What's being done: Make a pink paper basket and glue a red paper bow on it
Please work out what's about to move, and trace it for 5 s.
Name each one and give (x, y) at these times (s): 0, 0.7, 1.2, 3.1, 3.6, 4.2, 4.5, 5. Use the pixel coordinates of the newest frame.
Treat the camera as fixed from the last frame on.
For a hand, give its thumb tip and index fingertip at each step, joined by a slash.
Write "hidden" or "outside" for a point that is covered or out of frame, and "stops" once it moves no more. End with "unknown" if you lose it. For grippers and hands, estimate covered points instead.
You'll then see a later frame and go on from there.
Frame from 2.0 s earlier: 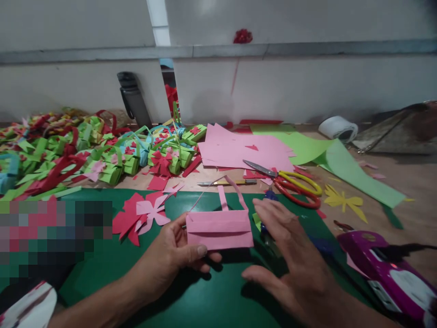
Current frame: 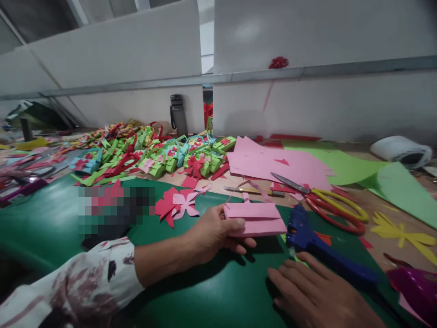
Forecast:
pink paper basket: (254, 220) (247, 205) (247, 205) (247, 205) (249, 202) (244, 195) stops
left hand: (255, 220)/(252, 213) (229, 239)/(233, 211) (192, 222)/(196, 223) (188, 193)/(189, 186) (241, 229)/(237, 224) (200, 195)/(204, 198) (170, 224)/(170, 232) (167, 224)/(168, 231)
right hand: (289, 288)/(268, 280) (277, 270)/(253, 261) (264, 265)/(251, 257) (266, 264)/(252, 257) (260, 260)/(251, 255) (260, 257)/(251, 252) (226, 245)/(224, 251) (198, 212)/(193, 217)

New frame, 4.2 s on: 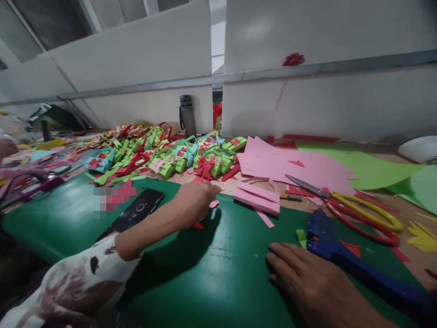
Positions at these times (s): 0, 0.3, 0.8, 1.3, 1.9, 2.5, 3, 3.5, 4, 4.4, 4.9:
red paper bow: hidden hidden hidden (211, 166) (243, 241) (257, 223) (264, 230) (200, 167) (180, 159) (174, 154) (199, 184)
red paper bow: hidden hidden hidden hidden (193, 211) (193, 211) (193, 211) (193, 211) (178, 202) (215, 172) (257, 192)
pink paper bow: (214, 202) (214, 202) (214, 202) (201, 195) stops
left hand: (211, 197)/(215, 200) (181, 226)/(181, 234) (178, 226)/(178, 233) (173, 202)/(180, 199) (242, 230)/(243, 222) (241, 209)/(244, 199) (251, 218)/(259, 215) (196, 176)/(193, 177) (176, 165)/(172, 166) (171, 164)/(171, 162) (205, 179)/(195, 161)
right hand: (280, 266)/(268, 260) (240, 251)/(237, 257) (209, 215)/(204, 220) (232, 179)/(233, 192) (300, 265)/(275, 250) (293, 222)/(282, 220) (279, 242)/(288, 258) (237, 231)/(238, 239) (199, 208)/(197, 213) (224, 156)/(225, 159) (257, 174)/(264, 177)

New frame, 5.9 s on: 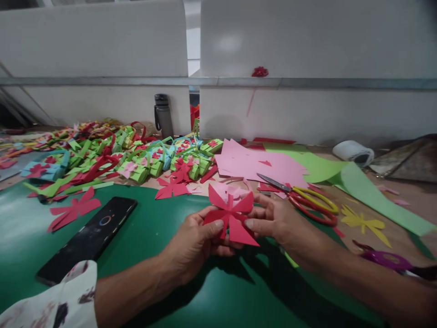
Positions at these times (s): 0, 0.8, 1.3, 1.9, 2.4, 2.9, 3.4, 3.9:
red paper bow: (229, 217) (237, 232) (233, 231) (235, 225) (239, 228) (241, 230) (246, 234) (251, 243)
red paper bow: hidden hidden hidden hidden hidden hidden (250, 244) (255, 252)
left hand: (229, 221)/(233, 213) (236, 232)/(237, 213) (234, 227)/(234, 211) (227, 242)/(232, 211) (232, 237)/(234, 220) (229, 240)/(234, 220) (236, 244)/(241, 220) (240, 246)/(249, 226)
right hand: (239, 222)/(233, 197) (251, 234)/(247, 209) (249, 235)/(246, 210) (247, 232)/(244, 210) (252, 225)/(248, 207) (255, 221)/(253, 228) (255, 224)/(254, 228) (252, 244)/(250, 234)

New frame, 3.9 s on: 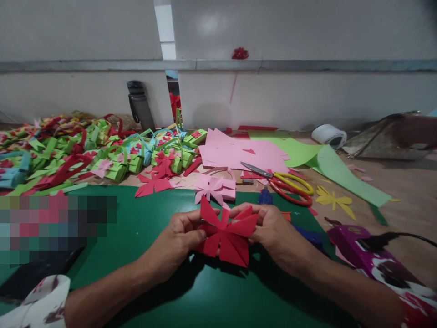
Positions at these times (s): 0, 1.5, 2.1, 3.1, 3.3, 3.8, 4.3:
red paper bow: (224, 233) (226, 222) (192, 209) (142, 169) (140, 170) (213, 235) (230, 238)
red paper bow: (230, 241) (235, 232) (230, 210) (180, 202) (164, 205) (149, 209) (149, 209)
left hand: (218, 235)/(228, 215) (221, 233)/(212, 190) (190, 200)/(186, 201) (126, 157)/(126, 156) (128, 156)/(127, 155) (212, 213)/(207, 212) (217, 215)/(210, 222)
right hand: (229, 232)/(229, 223) (234, 212)/(234, 218) (241, 207)/(236, 211) (183, 198)/(179, 194) (162, 178)/(165, 178) (226, 211)/(227, 220) (238, 233)/(235, 212)

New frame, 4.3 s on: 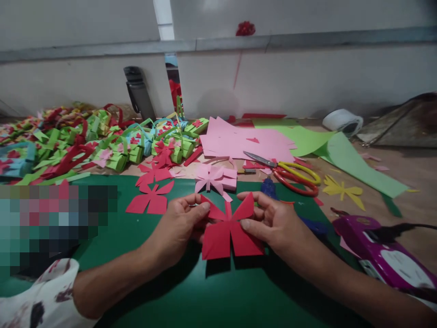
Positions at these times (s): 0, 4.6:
left hand: (216, 203)/(209, 211) (207, 214)/(195, 216)

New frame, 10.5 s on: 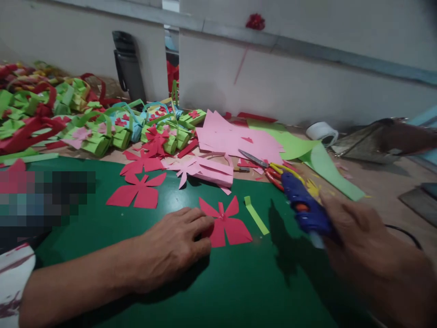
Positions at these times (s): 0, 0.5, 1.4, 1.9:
blue hot glue gun: hidden (289, 219) (293, 199) (293, 199)
small green paper strip: (256, 216) (256, 216) (269, 229) (275, 234)
left hand: (206, 251)/(206, 256) (201, 254)/(203, 264) (208, 247)/(204, 256) (217, 257)/(201, 261)

